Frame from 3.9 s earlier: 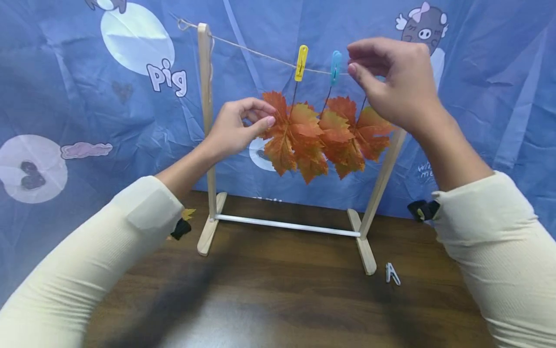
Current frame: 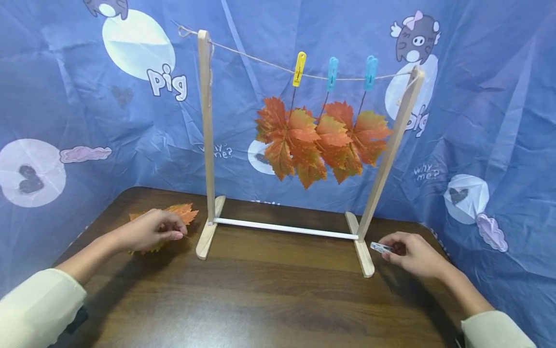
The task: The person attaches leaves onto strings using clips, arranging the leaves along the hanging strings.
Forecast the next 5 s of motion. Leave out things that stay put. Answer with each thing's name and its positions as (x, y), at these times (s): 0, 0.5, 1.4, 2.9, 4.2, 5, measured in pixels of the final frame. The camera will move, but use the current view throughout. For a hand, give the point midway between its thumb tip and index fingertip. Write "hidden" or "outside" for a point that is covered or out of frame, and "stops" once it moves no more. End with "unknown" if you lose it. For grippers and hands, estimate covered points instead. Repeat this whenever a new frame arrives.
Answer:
orange maple leaf: (162, 225) (161, 239) (217, 219) (251, 143) (253, 144) (256, 139)
pale grey clothespin: (381, 249) (363, 233) (333, 182) (281, 52) (277, 58) (274, 71)
left hand: (187, 233) (199, 220) (237, 182) (258, 103) (260, 102) (264, 97)
right hand: (373, 247) (357, 230) (327, 179) (282, 43) (275, 49) (273, 59)

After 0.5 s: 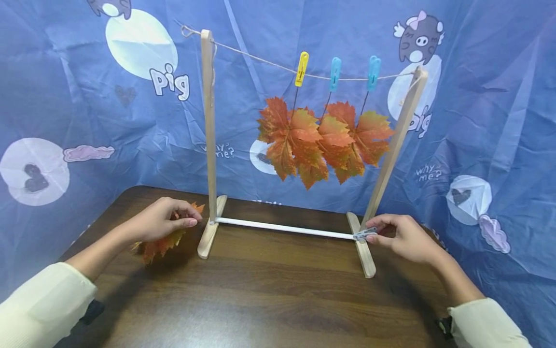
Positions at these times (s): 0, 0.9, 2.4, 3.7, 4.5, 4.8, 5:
orange maple leaf: (165, 239) (221, 217) (253, 143) (256, 143) (259, 138) stops
pale grey clothespin: (365, 234) (336, 183) (284, 52) (279, 58) (276, 71) stops
left hand: (200, 220) (239, 182) (260, 103) (263, 102) (266, 97) stops
right hand: (359, 231) (329, 179) (285, 43) (278, 49) (275, 59) stops

